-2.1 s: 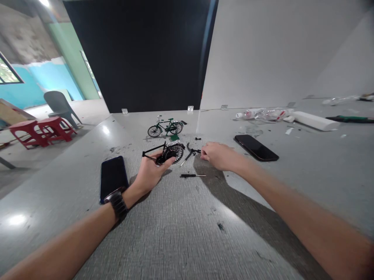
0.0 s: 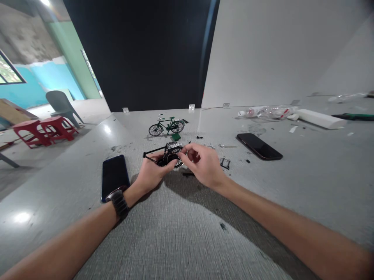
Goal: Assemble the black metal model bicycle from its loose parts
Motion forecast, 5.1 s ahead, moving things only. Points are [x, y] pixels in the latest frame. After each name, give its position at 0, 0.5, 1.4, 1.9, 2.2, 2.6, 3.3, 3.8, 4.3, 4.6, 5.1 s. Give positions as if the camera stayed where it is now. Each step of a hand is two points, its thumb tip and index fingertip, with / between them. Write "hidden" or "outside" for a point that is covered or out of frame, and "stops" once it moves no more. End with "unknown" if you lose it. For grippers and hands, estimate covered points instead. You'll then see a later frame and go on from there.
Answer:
left hand: [177, 159]/[178, 158] [177, 159]/[177, 159] [175, 156]/[174, 157] [173, 155]/[171, 158] [173, 155]/[170, 160] [173, 155]/[169, 161] [177, 157]/[173, 163] [174, 156]/[174, 156] stops
right hand: [180, 154]/[182, 157] [179, 155]/[181, 160] [189, 143]/[189, 148] [192, 170]/[190, 172] [188, 171]/[188, 173] [182, 158]/[183, 160] [181, 158]/[178, 159] [179, 158]/[179, 159] [177, 152]/[180, 165] [178, 154]/[179, 165] [175, 164]/[178, 168]

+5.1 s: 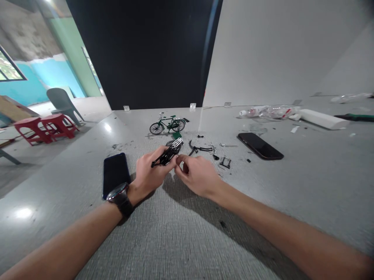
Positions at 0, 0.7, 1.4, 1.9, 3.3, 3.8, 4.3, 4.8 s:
black model bicycle frame with rear wheel: [169, 153] [169, 154] [168, 153] [170, 155] [169, 156] [170, 156] [171, 159] [178, 158]
left hand: [176, 157]/[172, 155] [175, 157]/[171, 158] [174, 157]/[172, 158] [175, 160]/[172, 161] [175, 160]/[172, 158] [175, 161]/[170, 158] [179, 163]/[172, 160] [177, 168]/[178, 155]
right hand: [176, 163]/[179, 167] [175, 171]/[179, 171] [179, 160]/[181, 158] [182, 156]/[185, 159] [180, 160]/[182, 161] [182, 158]/[183, 157] [181, 156]/[184, 158] [186, 152]/[185, 156]

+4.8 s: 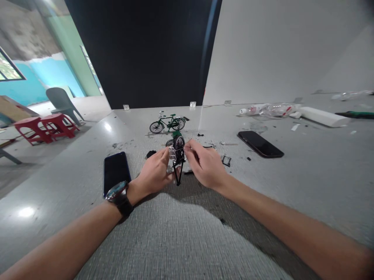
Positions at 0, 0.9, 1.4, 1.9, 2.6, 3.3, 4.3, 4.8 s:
black model bicycle frame with rear wheel: [178, 156] [180, 149] [181, 149] [180, 146] [178, 145] stops
left hand: [177, 166]/[178, 154] [181, 163]/[179, 136] [180, 164]/[181, 137] [177, 163]/[182, 142] [180, 161]/[176, 140] [181, 161]/[174, 140] stops

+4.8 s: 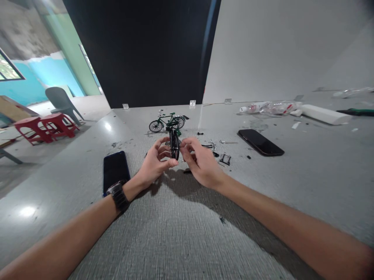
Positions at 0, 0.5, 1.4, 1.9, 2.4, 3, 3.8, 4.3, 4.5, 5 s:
left hand: [179, 161]/[171, 138] [182, 161]/[171, 138] [179, 157]/[167, 135] [169, 145]/[167, 138] [173, 149]/[168, 137] stops
right hand: [181, 149]/[181, 150] [181, 149]/[179, 150] [181, 151]/[178, 149] [181, 150]/[181, 150] [179, 151]/[182, 158] [179, 150]/[181, 158] [179, 150]/[181, 159] [178, 150]/[179, 159] [175, 153]/[179, 163] [175, 152]/[181, 164]

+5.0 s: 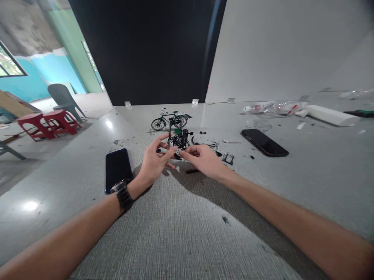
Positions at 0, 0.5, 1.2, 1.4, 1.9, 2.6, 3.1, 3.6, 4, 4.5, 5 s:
black model bicycle frame with rear wheel: [179, 141] [178, 142] [176, 145] [178, 144] [180, 142] [180, 149] [177, 146] [179, 150] stops
left hand: [178, 147]/[172, 134] [177, 146]/[171, 136] [173, 142]/[167, 143] [172, 139]/[169, 142] [173, 143]/[164, 138] [180, 149]/[179, 150] [177, 146]/[177, 143] [183, 154]/[181, 139] [178, 147]/[182, 140] [177, 147]/[183, 139] [179, 147]/[181, 137]
right hand: [179, 151]/[184, 163] [178, 152]/[187, 158] [185, 156]/[177, 153] [186, 153]/[179, 149] [194, 135]/[193, 135] [183, 144]/[184, 135] [189, 140]/[194, 139] [186, 144]/[186, 147] [183, 147]/[184, 149] [183, 148]/[182, 151] [183, 146]/[183, 136]

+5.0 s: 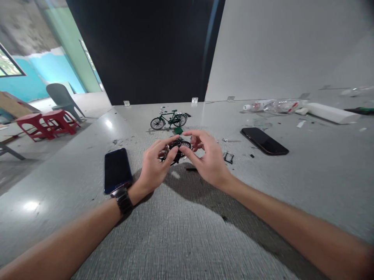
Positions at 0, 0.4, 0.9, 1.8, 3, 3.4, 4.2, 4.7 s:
black model bicycle frame with rear wheel: [177, 151] [177, 153] [182, 148] [182, 146] [175, 137] [181, 141] [178, 138] [181, 141]
left hand: [178, 147]/[179, 136] [181, 151]/[178, 143] [181, 151]/[173, 143] [170, 140]/[167, 159] [162, 136]/[165, 150] [170, 139]/[169, 155] stops
right hand: [182, 146]/[182, 136] [183, 144]/[178, 143] [196, 134]/[197, 133] [197, 133]/[198, 129] [179, 150]/[176, 144] [178, 152]/[179, 153] [184, 147]/[186, 142] [177, 159]/[180, 150]

